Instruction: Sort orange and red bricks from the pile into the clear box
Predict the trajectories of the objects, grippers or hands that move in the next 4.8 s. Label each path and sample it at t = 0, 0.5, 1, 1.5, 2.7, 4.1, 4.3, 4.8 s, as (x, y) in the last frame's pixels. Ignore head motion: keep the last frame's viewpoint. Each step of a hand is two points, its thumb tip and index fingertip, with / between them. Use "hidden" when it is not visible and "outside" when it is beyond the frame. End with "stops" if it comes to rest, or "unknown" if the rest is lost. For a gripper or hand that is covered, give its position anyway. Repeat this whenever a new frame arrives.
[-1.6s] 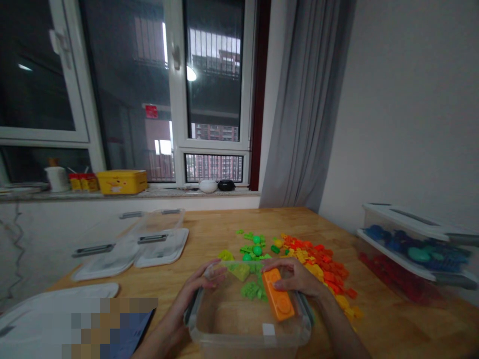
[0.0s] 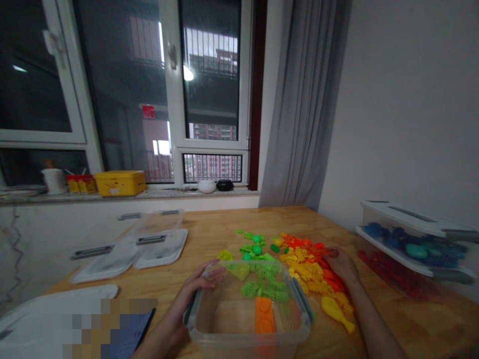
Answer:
small orange brick: hidden (329, 253) (309, 241) (281, 273) (278, 316) stops
small orange brick: hidden hidden hidden hidden (340, 267) (275, 305) stops
right hand: (325, 253)/(325, 251) (325, 253)/(329, 253) (308, 239)/(309, 239) (285, 277)/(278, 270) (343, 265)/(344, 271) (309, 249)/(307, 249) (335, 261)/(332, 257) (336, 265)/(335, 262)

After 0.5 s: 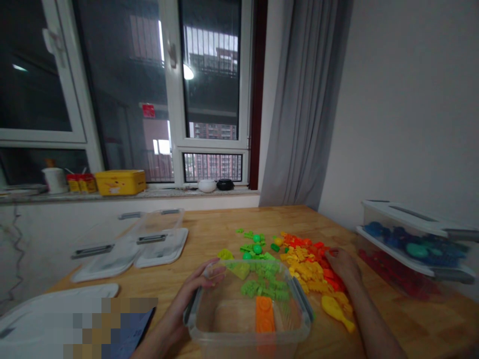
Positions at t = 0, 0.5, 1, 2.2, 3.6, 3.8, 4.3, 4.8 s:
small orange brick: (329, 252) (309, 240) (282, 272) (278, 315) stops
small orange brick: hidden hidden hidden (340, 266) (275, 303) stops
small orange brick: hidden hidden hidden hidden hidden hidden (334, 263) (290, 250)
right hand: (325, 252)/(329, 252) (308, 238)/(309, 238) (286, 276)/(278, 269) (343, 264)/(344, 270) (309, 248)/(307, 248) (336, 260)/(333, 256) (336, 265)/(335, 261) (293, 252)/(291, 249)

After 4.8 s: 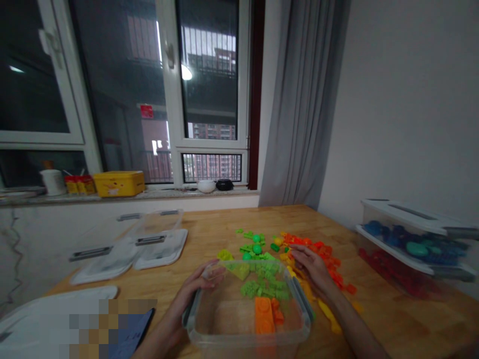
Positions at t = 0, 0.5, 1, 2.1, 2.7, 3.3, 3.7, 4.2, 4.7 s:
small orange brick: (290, 250) (286, 267) (278, 307) hidden hidden hidden hidden hidden hidden
small orange brick: hidden (350, 289) (350, 289) (350, 289) (352, 285) (292, 284) (290, 285) (278, 313) hidden
right hand: (293, 252)/(291, 248) (288, 262)/(286, 260) (296, 257)/(294, 253) (355, 290)/(353, 291) (354, 286)/(354, 290) (297, 289)/(297, 289) (295, 290)/(295, 290) (297, 290)/(296, 292) (331, 254)/(328, 259)

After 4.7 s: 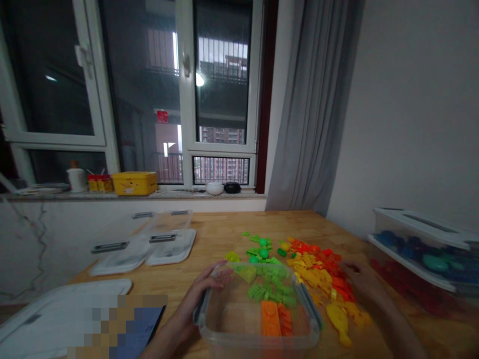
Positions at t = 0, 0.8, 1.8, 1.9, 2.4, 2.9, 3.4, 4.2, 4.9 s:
small red-orange brick: hidden (338, 283) (297, 284) (289, 289) (286, 328) (286, 328) (286, 328) (286, 328) hidden
small square orange brick: hidden hidden hidden hidden hidden hidden hidden (352, 289) (288, 301)
right hand: (340, 262)/(338, 267) (336, 276)/(338, 279) (299, 282)/(297, 279) (293, 287)/(292, 286) (314, 278)/(310, 277) (356, 288)/(356, 289) (353, 290)/(352, 293) (357, 286)/(356, 292) (289, 295)/(288, 298)

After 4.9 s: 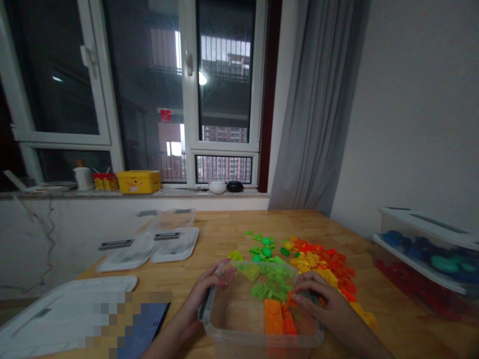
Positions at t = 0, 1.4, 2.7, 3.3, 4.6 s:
small square orange brick: (292, 299) (256, 327) stops
red-orange brick: (350, 295) (350, 296) (292, 353) stops
right hand: (293, 294)/(291, 297) (350, 290)/(350, 298) (324, 272)/(322, 274) (351, 283)/(348, 279) (325, 272)/(324, 268)

